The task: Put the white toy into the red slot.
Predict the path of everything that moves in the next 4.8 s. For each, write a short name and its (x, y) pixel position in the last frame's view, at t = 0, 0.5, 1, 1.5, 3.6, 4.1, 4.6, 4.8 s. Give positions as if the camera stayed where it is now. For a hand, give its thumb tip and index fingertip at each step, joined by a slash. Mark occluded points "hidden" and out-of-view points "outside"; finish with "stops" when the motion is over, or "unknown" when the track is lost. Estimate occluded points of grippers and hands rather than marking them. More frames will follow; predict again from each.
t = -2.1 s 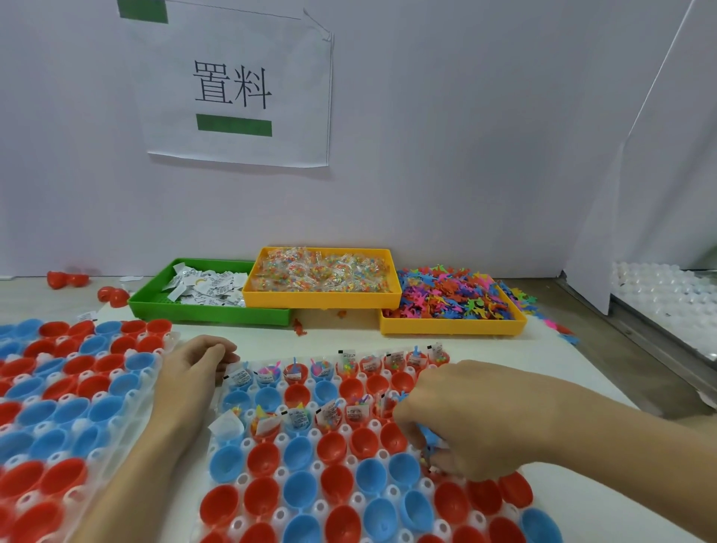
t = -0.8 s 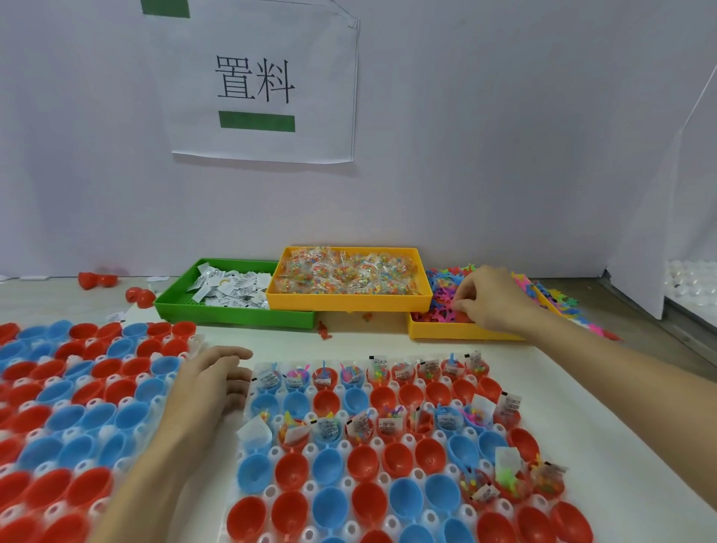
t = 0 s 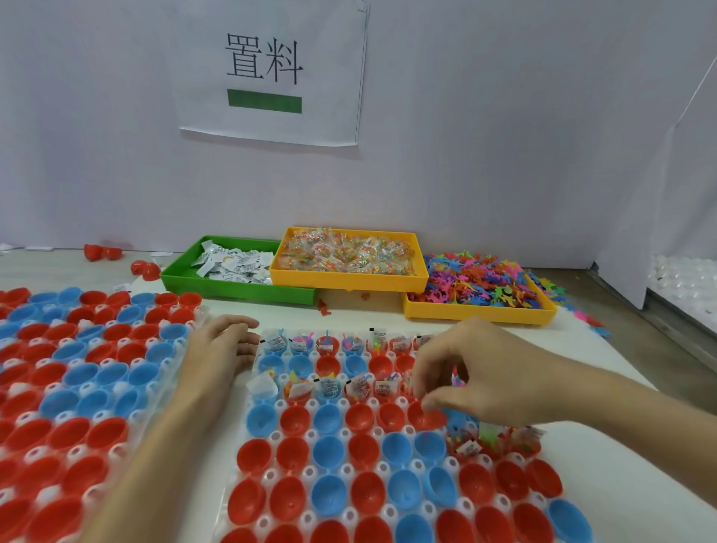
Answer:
left hand: (240, 330)/(257, 324) (242, 330)/(259, 325) (240, 327)/(259, 325) (271, 291)/(284, 292) unknown
right hand: (419, 400)/(420, 402) (396, 355)/(396, 365) (337, 287)/(351, 297) (347, 271)/(345, 299) unknown

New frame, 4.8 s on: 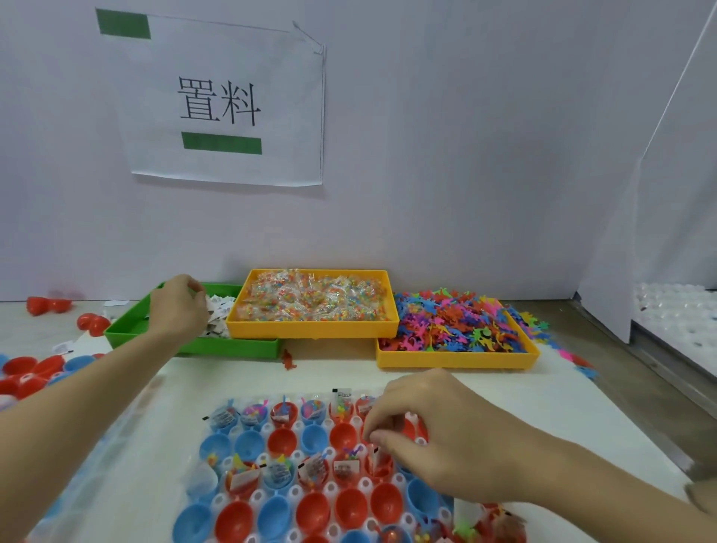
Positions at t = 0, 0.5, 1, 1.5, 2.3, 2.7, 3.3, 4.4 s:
small white paper packet: hidden (212, 296) (311, 315) (300, 361) hidden hidden hidden hidden
small white paper packet: hidden hidden hidden hidden (246, 368) (259, 372) (295, 410) outside
left hand: (197, 291)/(199, 289) (215, 298)/(209, 288) (306, 316)/(303, 309) (282, 368)/(292, 368) (242, 381)/(249, 374) (253, 383)/(261, 377) (309, 421)/(301, 401) (168, 398)/(192, 395)
right hand: (369, 432)/(360, 442) (342, 374)/(329, 382) (305, 324)/(301, 324) (297, 360)/(292, 366) outside (398, 498)/(380, 528) (302, 399)/(299, 405) (408, 521)/outside

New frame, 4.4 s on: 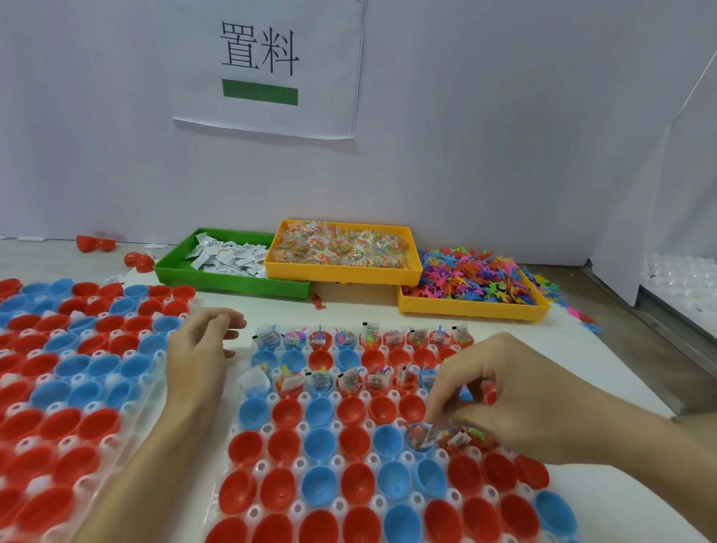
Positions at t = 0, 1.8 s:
left hand: (221, 319)/(242, 317) (224, 330)/(255, 309)
right hand: (437, 410)/(422, 423) (475, 377)/(432, 350)

